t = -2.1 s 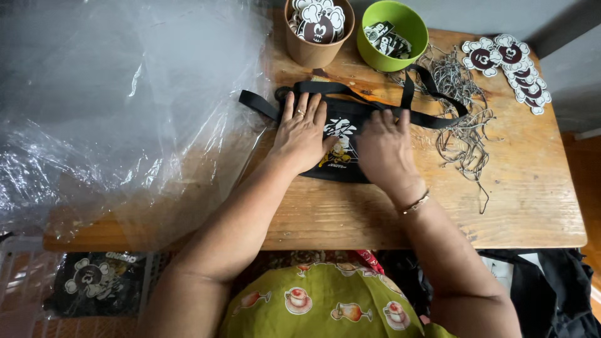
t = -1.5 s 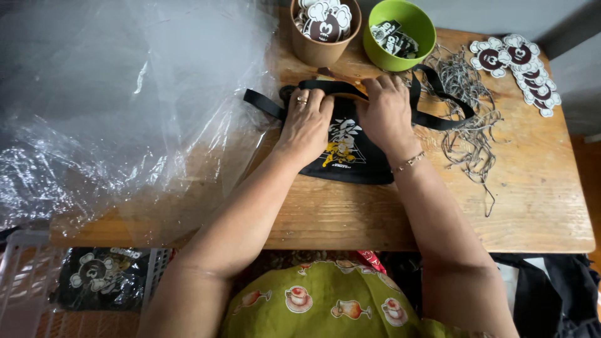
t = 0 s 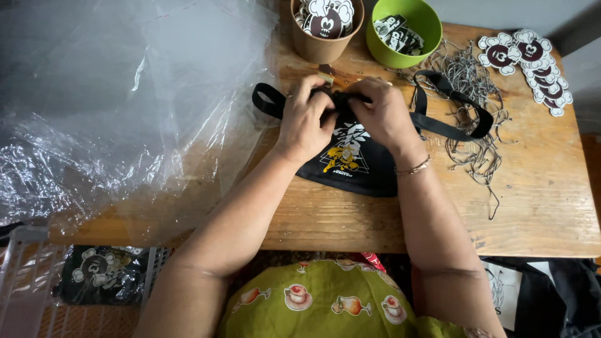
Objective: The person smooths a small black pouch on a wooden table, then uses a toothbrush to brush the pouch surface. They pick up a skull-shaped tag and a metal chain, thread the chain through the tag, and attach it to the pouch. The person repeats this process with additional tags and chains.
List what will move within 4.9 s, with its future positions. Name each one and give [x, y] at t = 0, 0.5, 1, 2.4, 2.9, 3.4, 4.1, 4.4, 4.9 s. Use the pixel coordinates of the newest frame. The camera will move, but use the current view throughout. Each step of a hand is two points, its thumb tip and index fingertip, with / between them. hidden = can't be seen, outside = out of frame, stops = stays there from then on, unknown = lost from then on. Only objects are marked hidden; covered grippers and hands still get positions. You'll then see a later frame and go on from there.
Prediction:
small black printed pouch with strap: [349, 147] [350, 150] [348, 153] [347, 158] [345, 159] [343, 168] [344, 167] [343, 167] [339, 162]
left hand: [334, 113]/[327, 111] [335, 113]/[318, 88] [334, 115]/[323, 95] [333, 116]/[326, 94] [333, 103]/[322, 97] [330, 115]/[327, 107] [333, 119]/[325, 116] [335, 117]/[325, 114] [332, 109]/[323, 104]
right hand: [350, 101]/[343, 91] [349, 95]/[346, 93] [340, 97]/[342, 91] [348, 121]/[348, 116] [346, 118]/[349, 124] [354, 131]/[348, 126] [344, 138]/[350, 123] [353, 134]/[356, 129] [352, 128]/[352, 116]

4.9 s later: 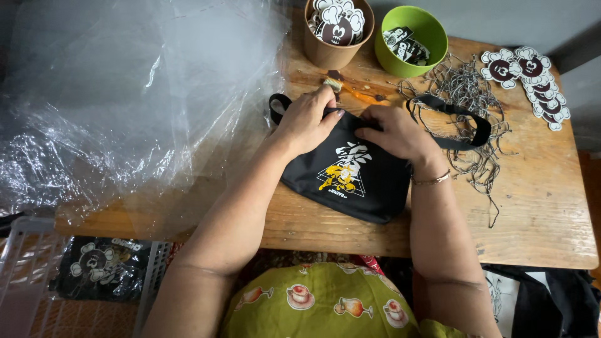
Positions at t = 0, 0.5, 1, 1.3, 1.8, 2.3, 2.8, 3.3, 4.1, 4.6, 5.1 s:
left hand: [341, 114]/[332, 108] [339, 122]/[331, 116] [342, 135]/[339, 120] [338, 135]/[336, 120] [341, 136]/[343, 123] [349, 130]/[346, 125] [340, 123]/[336, 120] [349, 138]/[340, 133] [335, 143]/[354, 139] [335, 147]/[377, 123] [345, 144]/[351, 147]
right hand: [359, 133]/[359, 122] [350, 139]/[353, 121] [357, 137]/[357, 129] [354, 137]/[357, 127] [355, 144]/[360, 133] [364, 149]/[368, 133] [429, 142]/[421, 125] [436, 127]/[434, 108] [446, 115]/[444, 94] [446, 94]/[448, 74] [356, 119]/[356, 108]

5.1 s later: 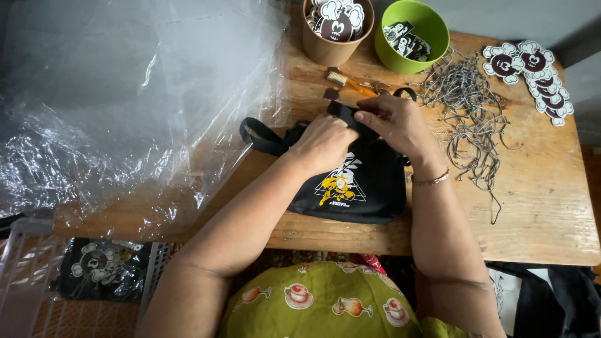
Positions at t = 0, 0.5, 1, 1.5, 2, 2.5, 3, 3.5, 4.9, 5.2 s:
left hand: [345, 143]/[351, 145] [349, 142]/[351, 140] [352, 147]/[343, 138] [354, 136]/[344, 122] [347, 125]/[333, 120] [347, 143]/[347, 127] [343, 149]/[338, 143] [348, 139]/[341, 133] [339, 137]/[336, 126] [340, 136]/[340, 123]
right hand: [356, 117]/[357, 107] [351, 115]/[360, 105] [360, 134]/[357, 127] [371, 141]/[371, 132] [376, 139]/[375, 130] [379, 147]/[380, 134] [377, 145]/[376, 139] [373, 147]/[369, 138] [360, 137]/[360, 122] [365, 137]/[366, 124]

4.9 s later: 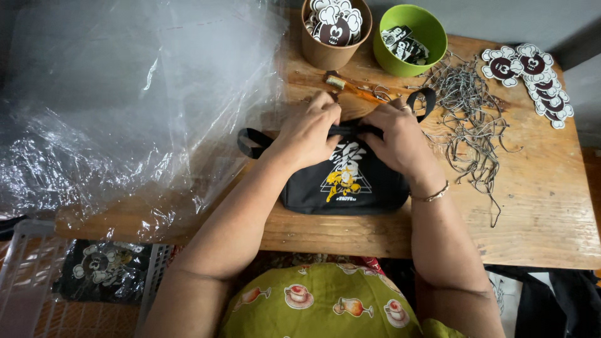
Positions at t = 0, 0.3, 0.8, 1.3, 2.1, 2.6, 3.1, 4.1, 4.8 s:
small black printed pouch with strap: [345, 171] [344, 171] [343, 176] [344, 179] [348, 181] [350, 188] [353, 191] [351, 203] [348, 203]
left hand: [338, 140]/[335, 128] [339, 138]/[339, 126] [341, 146]/[331, 128] [339, 145]/[339, 130] [348, 148]/[345, 127] [342, 156]/[340, 123] [332, 161]/[333, 123] [338, 153]/[337, 150] [342, 155]/[340, 149]
right hand: [359, 139]/[359, 124] [364, 139]/[365, 126] [362, 145]/[357, 130] [357, 148]/[359, 133] [354, 150]/[353, 128] [356, 150]/[352, 139] [356, 150]/[351, 139] [365, 156]/[357, 160] [352, 167]/[349, 141]

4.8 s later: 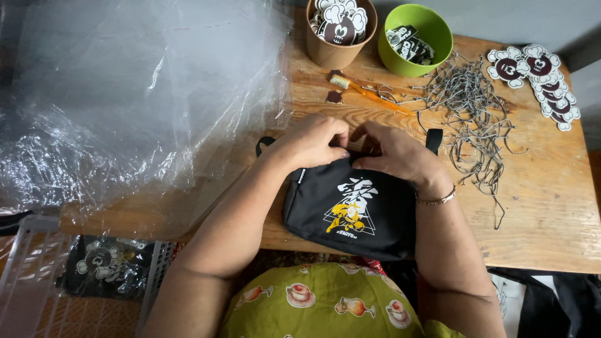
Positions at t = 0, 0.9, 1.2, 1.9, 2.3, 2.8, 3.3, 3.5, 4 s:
small black printed pouch with strap: [350, 203] [349, 207] [350, 198] [350, 177] [345, 177] [344, 174] [343, 171] [344, 172] [350, 172]
left hand: [345, 155]/[343, 149] [340, 171]/[336, 155] [344, 167]/[342, 148] [340, 128]/[339, 126] [338, 131]/[329, 131] [341, 142]/[330, 127] [337, 143]/[327, 125] [346, 145]/[340, 121] [352, 149]/[346, 129]
right hand: [355, 167]/[352, 141] [355, 175]/[359, 159] [358, 165]/[357, 155] [352, 132]/[358, 126] [352, 128]/[361, 130] [353, 121]/[366, 128] [347, 119]/[359, 125] [348, 120]/[357, 125] [404, 100]/[436, 95]

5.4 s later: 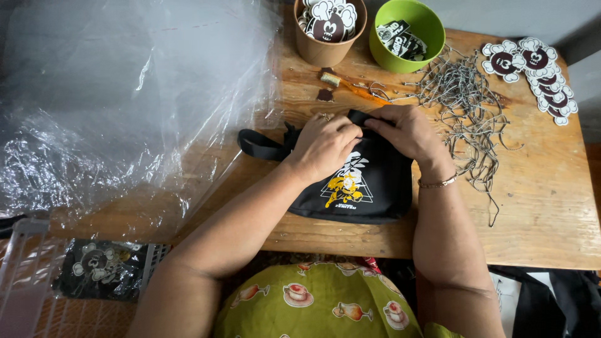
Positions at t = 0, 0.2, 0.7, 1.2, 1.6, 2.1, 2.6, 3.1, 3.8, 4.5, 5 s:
small black printed pouch with strap: [349, 176] [349, 176] [350, 182] [341, 177] [338, 179] [336, 182] [336, 184] [343, 181] [342, 192] [338, 189] [335, 190]
left hand: [357, 138]/[359, 138] [359, 137]/[357, 135] [356, 140]/[353, 138] [350, 130]/[344, 127] [352, 146]/[336, 134] [348, 154]/[335, 138] [349, 155]/[337, 141] [357, 152]/[351, 143] [363, 163]/[357, 155] [357, 157]/[343, 160] [352, 154]/[335, 154]
right hand: [367, 126]/[364, 120] [364, 129]/[358, 124] [362, 135]/[362, 132] [355, 156]/[356, 122] [357, 158]/[359, 132] [360, 160]/[359, 140] [356, 162]/[358, 142] [378, 111]/[372, 132] [368, 151]/[368, 154] [359, 144]/[349, 140] [365, 159]/[366, 150]

